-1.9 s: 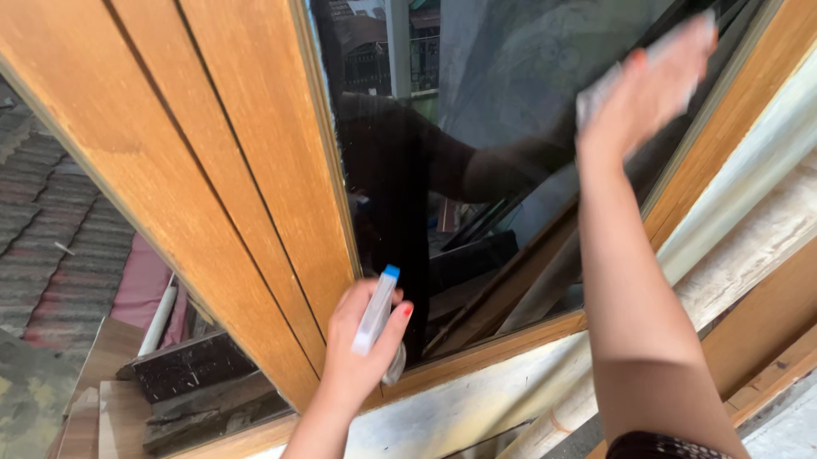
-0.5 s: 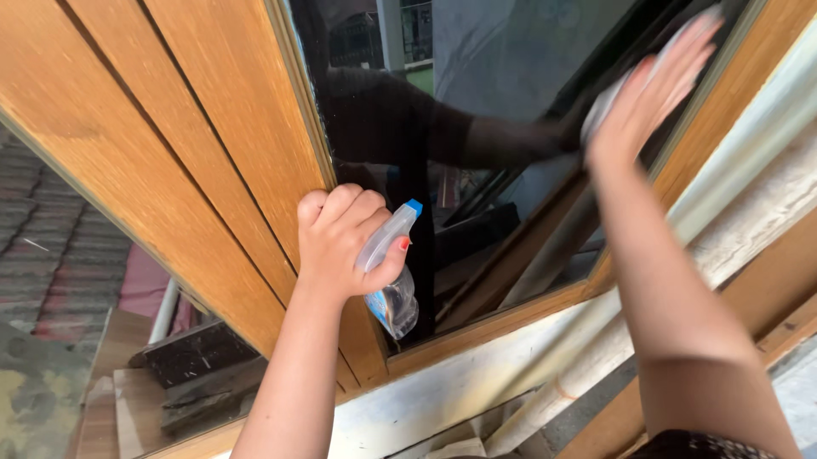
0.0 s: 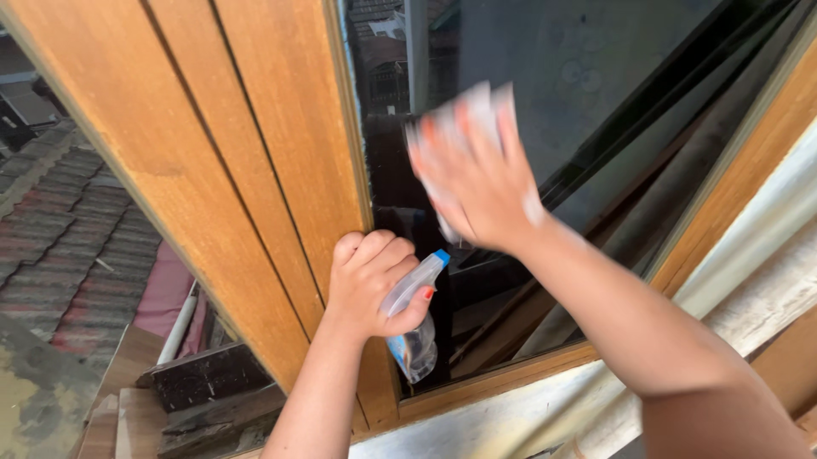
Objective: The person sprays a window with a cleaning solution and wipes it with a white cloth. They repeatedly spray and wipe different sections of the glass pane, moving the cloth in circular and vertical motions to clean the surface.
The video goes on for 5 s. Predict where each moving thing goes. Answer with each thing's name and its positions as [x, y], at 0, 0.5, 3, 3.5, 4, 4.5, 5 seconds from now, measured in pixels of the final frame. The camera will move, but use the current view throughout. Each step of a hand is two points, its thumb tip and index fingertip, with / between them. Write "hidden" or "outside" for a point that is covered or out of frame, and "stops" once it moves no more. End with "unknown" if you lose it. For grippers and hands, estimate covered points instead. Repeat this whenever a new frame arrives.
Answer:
clear spray bottle with blue nozzle: [411, 325] [410, 326] [419, 327] [411, 337] [419, 370] [437, 370] [471, 337]
white cloth: [462, 147] outside [711, 1] [418, 119] [453, 320] [576, 224] [478, 243]
left hand: [426, 289]/[415, 269] [427, 296]/[414, 279] [431, 299]/[418, 279] [406, 325]/[402, 296] [422, 345]/[418, 324] [429, 333]/[446, 326] [505, 334]/[487, 312]
right hand: [440, 196]/[420, 153] outside outside [366, 191]/[355, 102] [419, 343]/[416, 324] [560, 216]/[605, 193] [461, 270]/[445, 250]

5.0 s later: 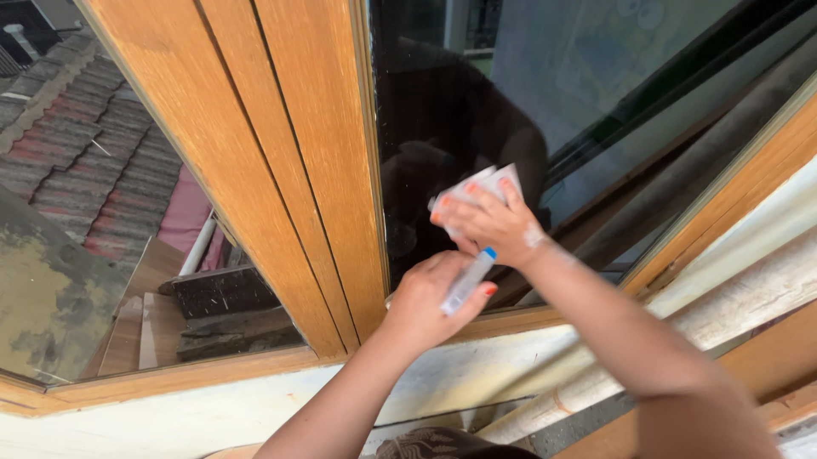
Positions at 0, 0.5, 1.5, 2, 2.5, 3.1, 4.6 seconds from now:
clear spray bottle with blue nozzle: [453, 291] [526, 263] [528, 263] [464, 272] [391, 302] [393, 301] [421, 312]
white cloth: [476, 198] [525, 165] [608, 188] [540, 248] [745, 100] [612, 209] [540, 286]
left hand: [488, 291]/[474, 268] [593, 273]/[549, 246] [577, 266]/[542, 260] [497, 268]/[483, 259] [398, 285]/[413, 280] [389, 299]/[416, 279] [432, 299]/[430, 280]
right hand: [456, 225]/[440, 202] [500, 200]/[477, 183] [570, 214]/[581, 181] [523, 246]/[570, 228] [735, 103]/[811, 59] [594, 201]/[653, 181] [516, 282]/[538, 259]

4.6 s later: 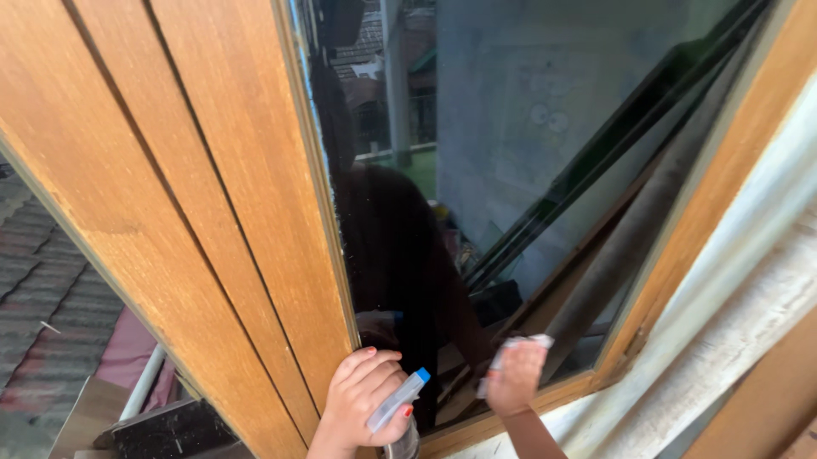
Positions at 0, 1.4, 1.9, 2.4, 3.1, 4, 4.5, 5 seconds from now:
white cloth: [514, 361] [353, 121] [479, 86] [684, 42] [583, 321] [592, 315] [496, 275] [556, 302]
right hand: [491, 361]/[508, 334] [335, 134]/[337, 59] [480, 78]/[490, 52] [686, 25]/outside [588, 315]/[618, 302] [615, 303]/[636, 302] [464, 300]/[463, 267] [556, 294]/[592, 279]

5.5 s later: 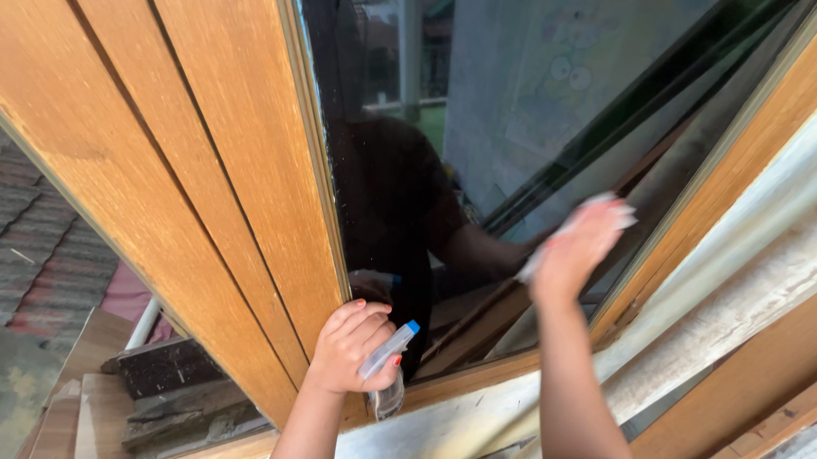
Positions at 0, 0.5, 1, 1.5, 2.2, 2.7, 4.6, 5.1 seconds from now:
white cloth: [577, 236] [451, 324] [551, 308] [539, 265] [513, 288] [444, 343] hidden [425, 233]
right hand: [570, 229]/[603, 203] [429, 331]/[445, 303] [555, 289]/[591, 286] [512, 278]/[529, 251] [525, 279]/[546, 251] [452, 337]/[454, 311] unknown

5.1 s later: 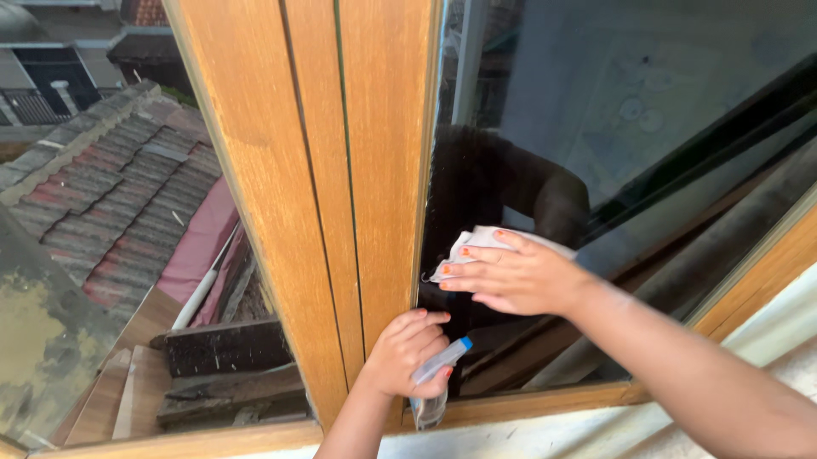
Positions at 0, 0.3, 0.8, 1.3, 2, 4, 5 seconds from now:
clear spray bottle with blue nozzle: [431, 382] [437, 383] [439, 381] [443, 380] [455, 376] [432, 411] [412, 447]
white cloth: [495, 250] [721, 32] [556, 259] outside [685, 241] [614, 324] [491, 250]
left hand: [449, 368]/[444, 346] [453, 369]/[448, 347] [450, 365]/[448, 346] [454, 364]/[450, 345] [464, 363]/[461, 343] [436, 389]/[431, 380] [409, 421]/[425, 411]
right hand: [475, 284]/[442, 269] [683, 45]/[687, 4] [527, 286]/[516, 258] [809, 96]/outside [643, 265]/[661, 240] [625, 315]/[659, 310] [457, 276]/[464, 241]

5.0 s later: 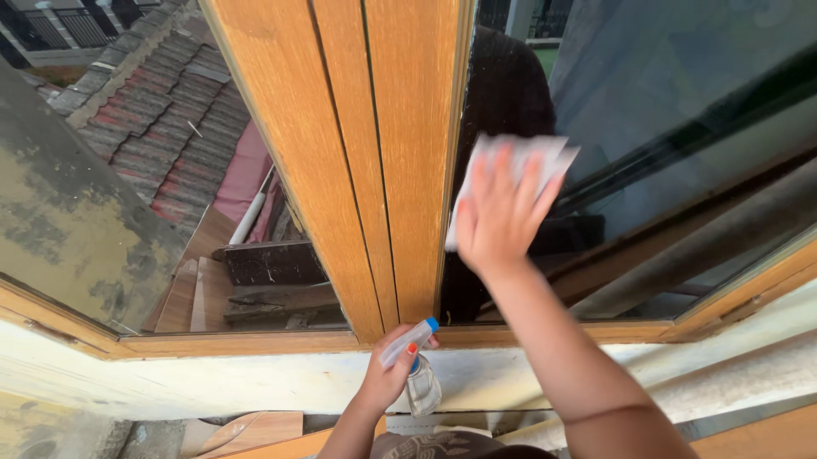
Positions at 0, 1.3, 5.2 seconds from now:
clear spray bottle with blue nozzle: [416, 366] [431, 359] [28, 349]
white cloth: [508, 179] [608, 255] hidden
left hand: [414, 343]/[431, 336] [452, 361]/[446, 334] [37, 323]/[44, 314]
right hand: [469, 206]/[479, 168] [597, 253]/[639, 244] unknown

